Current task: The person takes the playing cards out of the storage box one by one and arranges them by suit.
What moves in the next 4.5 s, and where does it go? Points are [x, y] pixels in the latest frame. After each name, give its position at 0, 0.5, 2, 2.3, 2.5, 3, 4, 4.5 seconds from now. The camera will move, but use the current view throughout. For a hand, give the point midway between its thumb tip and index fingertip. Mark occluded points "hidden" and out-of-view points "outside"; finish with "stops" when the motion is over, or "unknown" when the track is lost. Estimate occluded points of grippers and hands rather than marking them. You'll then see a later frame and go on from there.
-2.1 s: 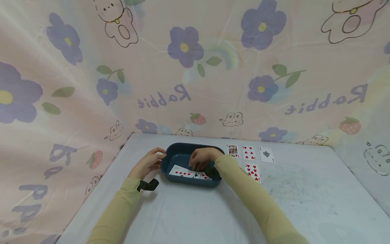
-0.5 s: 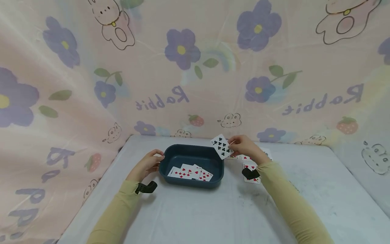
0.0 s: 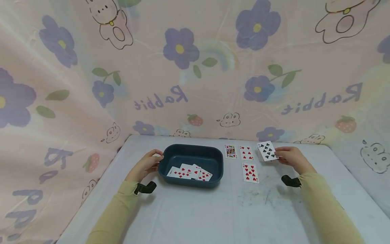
eight of clubs card: [268, 151] [281, 156] stops
right hand: [277, 152] [291, 159] [298, 159] [292, 153] [279, 147] [237, 136] [197, 155] [191, 166]

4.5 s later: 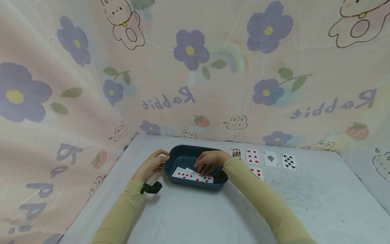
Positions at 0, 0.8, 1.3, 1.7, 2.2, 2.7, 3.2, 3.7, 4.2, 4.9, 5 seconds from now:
three of hearts card: [193, 173] [197, 173] [203, 165] [214, 154] [242, 162] [266, 187] [264, 202] stops
right hand: [197, 167] [200, 171] [209, 161] [222, 152] [251, 168] [273, 195] [273, 209] [272, 209] [274, 209] [256, 181] [252, 178]

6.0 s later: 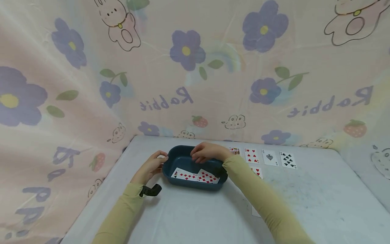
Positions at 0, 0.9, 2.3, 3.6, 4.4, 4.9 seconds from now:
eight of diamonds card: [187, 176] [189, 176] [195, 158] [239, 157] [238, 174] [236, 171]
right hand: [194, 156] [188, 168] [199, 155] [248, 157] [247, 173] [244, 163]

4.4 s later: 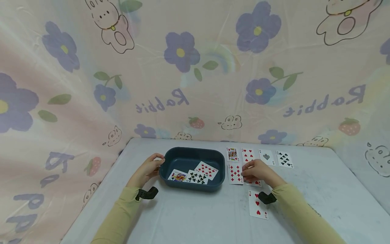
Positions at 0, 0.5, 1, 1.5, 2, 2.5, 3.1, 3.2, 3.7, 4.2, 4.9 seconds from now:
ten of clubs card: [197, 177] [197, 177] [197, 177] [197, 177] [197, 178] [199, 179] [201, 179] [200, 179] [200, 179] [200, 179] [201, 170]
right hand: [244, 174] [241, 164] [207, 154] [192, 158] [194, 171] [195, 174] [195, 174] [192, 172] [195, 177] [196, 178] [197, 162]

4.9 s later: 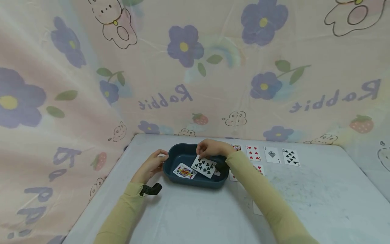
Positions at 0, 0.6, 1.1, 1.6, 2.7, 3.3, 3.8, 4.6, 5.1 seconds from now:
ten of clubs card: [204, 166] [230, 156] [260, 166] [285, 173] [301, 178] stops
right hand: [200, 158] [231, 144] [262, 155] [289, 163] [310, 171] [311, 171] [279, 147] [213, 146] [208, 153]

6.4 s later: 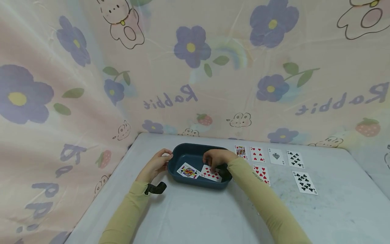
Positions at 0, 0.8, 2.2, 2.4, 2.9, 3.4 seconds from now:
ten of diamonds card: [211, 174] [211, 174] [242, 163] [247, 175] [244, 195] [243, 198]
right hand: [209, 169] [210, 169] [249, 152] [254, 163] [253, 186] [251, 189]

